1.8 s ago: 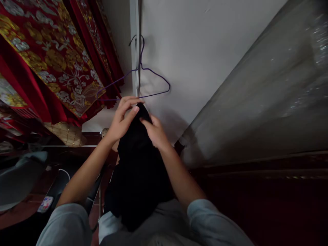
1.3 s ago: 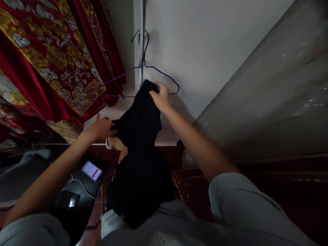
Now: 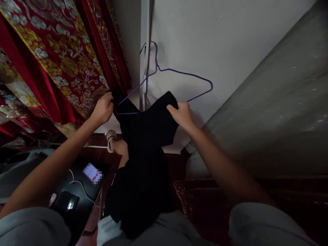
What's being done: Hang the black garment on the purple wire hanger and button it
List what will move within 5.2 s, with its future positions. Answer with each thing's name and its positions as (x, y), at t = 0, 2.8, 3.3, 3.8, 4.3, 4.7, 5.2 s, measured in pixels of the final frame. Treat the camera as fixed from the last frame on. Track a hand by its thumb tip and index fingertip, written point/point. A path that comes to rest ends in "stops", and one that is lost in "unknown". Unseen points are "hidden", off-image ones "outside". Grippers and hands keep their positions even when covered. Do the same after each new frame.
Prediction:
black garment: (145, 154) (153, 148) (135, 160) (148, 136) (151, 139) (145, 136) (145, 139)
purple wire hanger: (160, 85) hidden (105, 115) (140, 60) (139, 73) (138, 89) (138, 89)
left hand: (111, 106)/(114, 106) (134, 74)/(140, 82) (104, 122)/(107, 125) (115, 102)/(120, 93) (142, 141)/(138, 144) (144, 153)/(130, 136) (143, 156)/(139, 154)
right hand: (167, 107)/(175, 112) (159, 117)/(159, 106) (149, 118)/(149, 114) (199, 58)/(180, 68) unknown

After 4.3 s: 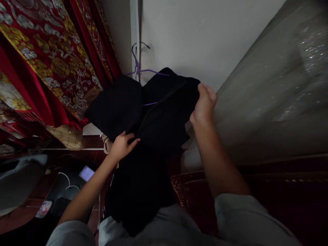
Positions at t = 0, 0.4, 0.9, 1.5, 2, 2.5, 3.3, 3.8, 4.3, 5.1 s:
black garment: (146, 137) (141, 134) (141, 137) (142, 134) (142, 143) (140, 150) (144, 154) (140, 159) (134, 162) (136, 158)
purple wire hanger: (132, 72) (132, 87) stops
left hand: (138, 139)/(134, 143) (140, 151)/(126, 135) (140, 154)/(136, 152) (142, 142)/(144, 136) (139, 84)/(138, 88) (94, 101)/(97, 103) (107, 118)/(108, 119) (110, 127)/(115, 122) (125, 116)/(133, 108) (113, 135)/(109, 137)

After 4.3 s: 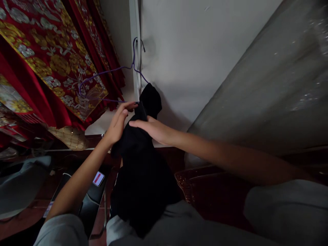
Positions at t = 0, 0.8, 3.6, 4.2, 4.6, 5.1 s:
black garment: (140, 161) (141, 156) (144, 144) (141, 147) (138, 145) (149, 133)
purple wire hanger: (126, 82) (126, 82) (157, 76) (149, 78) stops
left hand: (129, 113)/(137, 104) (116, 134)/(112, 136) unknown
right hand: (128, 122)/(123, 125) (147, 97)/(146, 100) (165, 106)/(175, 73) (154, 111)/(161, 101) (142, 144)/(145, 151) (146, 143)/(150, 145)

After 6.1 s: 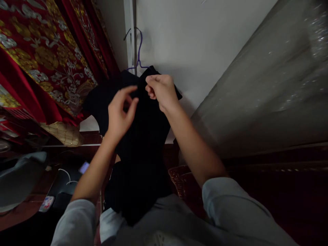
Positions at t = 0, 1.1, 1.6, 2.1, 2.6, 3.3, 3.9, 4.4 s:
black garment: (139, 140) (139, 137) (136, 142) (138, 140) (136, 168) (133, 153) (140, 149) (139, 151)
purple wire hanger: (139, 68) (139, 68) (139, 68) (139, 68) (139, 68) (139, 68) (151, 74) (153, 76)
left hand: (140, 101)/(138, 94) (138, 83)/(135, 87) (93, 92)/(97, 97) unknown
right hand: (144, 72)/(146, 82) (135, 91)/(138, 97) (131, 113)/(132, 115) (145, 124)/(146, 126) (132, 125)/(132, 123) (146, 98)/(145, 100) (161, 97)/(166, 102) (160, 96)/(167, 101)

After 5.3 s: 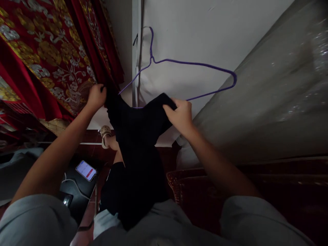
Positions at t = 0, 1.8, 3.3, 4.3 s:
black garment: (138, 150) (158, 119) (148, 136) (134, 132)
purple wire hanger: (161, 79) (168, 35) (131, 77) (131, 77)
left hand: (109, 85)/(112, 88) (139, 50)/(139, 36) (137, 138)/(134, 141) (125, 147)/(111, 139)

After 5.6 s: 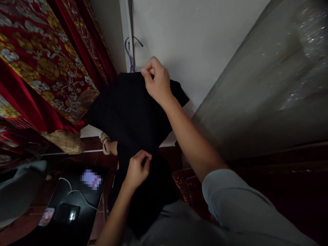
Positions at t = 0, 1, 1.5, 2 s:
black garment: (141, 137) (138, 150) (138, 158) (140, 165)
left hand: (150, 156)/(153, 160) (87, 82)/(88, 88) (114, 116)/(115, 116) unknown
right hand: (139, 70)/(144, 77) (138, 120)/(140, 123) (124, 134)/(123, 122) (142, 108)/(143, 108)

